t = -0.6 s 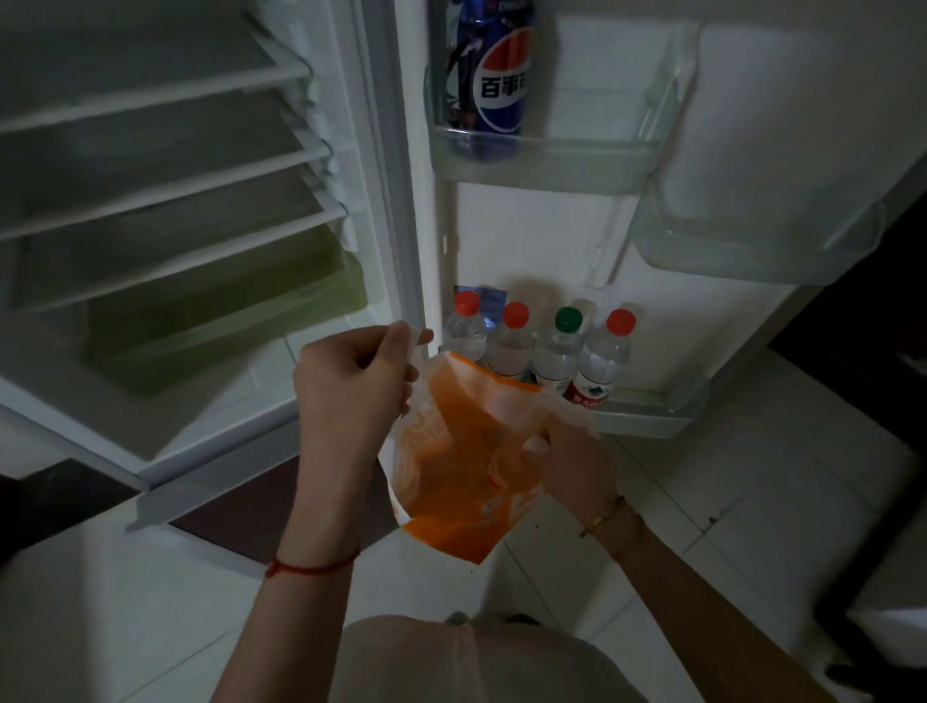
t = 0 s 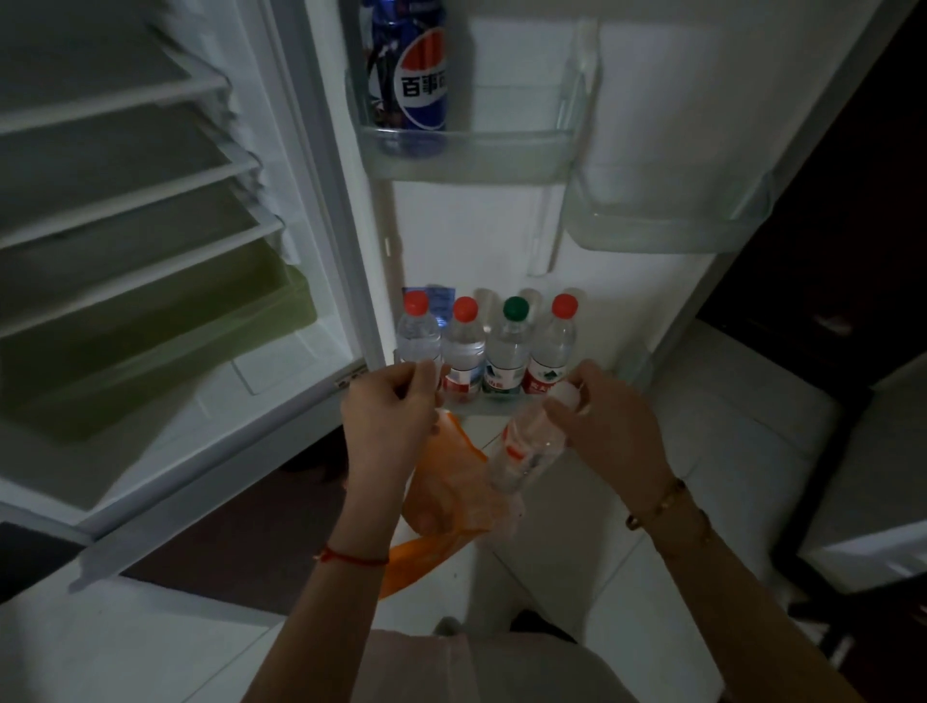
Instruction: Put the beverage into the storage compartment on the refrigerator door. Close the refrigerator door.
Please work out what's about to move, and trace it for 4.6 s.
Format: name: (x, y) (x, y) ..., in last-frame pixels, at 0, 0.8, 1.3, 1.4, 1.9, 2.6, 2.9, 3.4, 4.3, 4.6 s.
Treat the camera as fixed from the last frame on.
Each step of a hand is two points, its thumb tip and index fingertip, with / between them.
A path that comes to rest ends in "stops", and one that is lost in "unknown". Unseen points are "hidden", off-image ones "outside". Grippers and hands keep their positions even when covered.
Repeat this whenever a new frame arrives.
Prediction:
clear bottle with white cap: (529, 439) (613, 345) (597, 350) (599, 349) (601, 360) stops
orange plastic bag: (446, 500) (484, 486) (479, 498) (475, 500) (435, 521) (291, 683) outside outside stops
left hand: (426, 359)/(444, 386) (469, 371)/(476, 402) (474, 390)/(493, 412) (466, 399)/(487, 419) (396, 477)/(419, 477) outside outside outside (389, 511)/(366, 417) (637, 362)/(617, 262)
right hand: (546, 397)/(567, 396) (641, 309)/(643, 303) (625, 326)/(606, 311) (626, 323)/(609, 301) (525, 366)/(508, 350) (268, 564)/(260, 554) (168, 641)/(167, 622) (147, 660)/(150, 632) (579, 418)/(575, 371) (805, 310)/(803, 261)

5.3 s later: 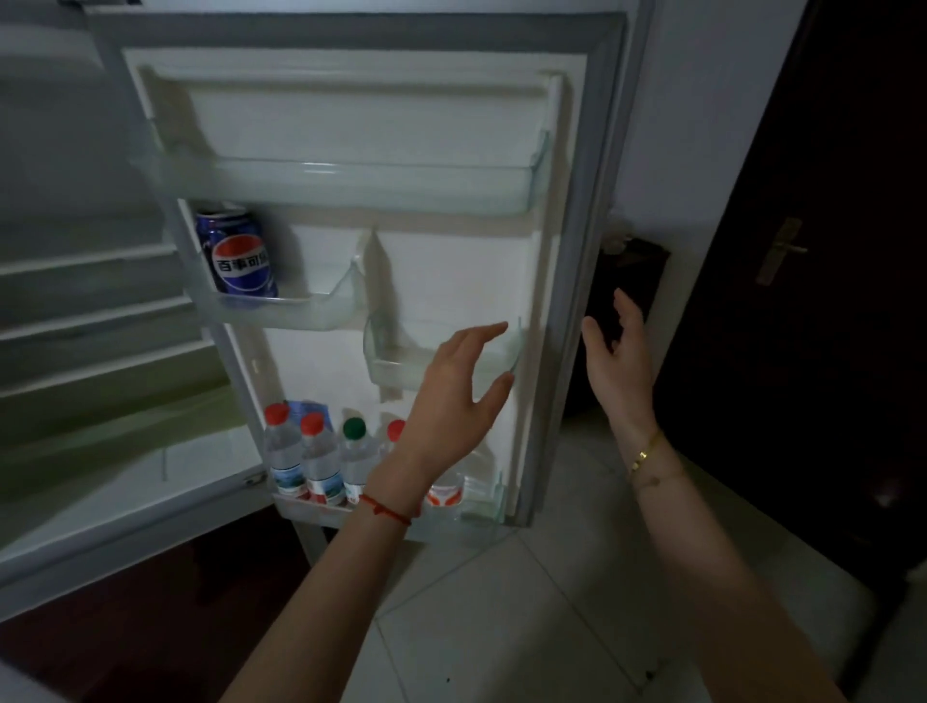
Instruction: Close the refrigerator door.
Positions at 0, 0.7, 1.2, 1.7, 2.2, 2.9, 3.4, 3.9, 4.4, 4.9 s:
dark red refrigerator door: (384, 290) (386, 293) (357, 328) (228, 418) outside outside outside outside outside outside
left hand: (507, 375)/(500, 328) (510, 386)/(508, 352) (473, 445)/(483, 415) (301, 646)/(294, 586) outside outside outside outside outside outside
right hand: (589, 317)/(617, 290) (583, 317)/(590, 301) (571, 389)/(579, 382) (418, 573)/(449, 553) outside outside outside outside outside outside

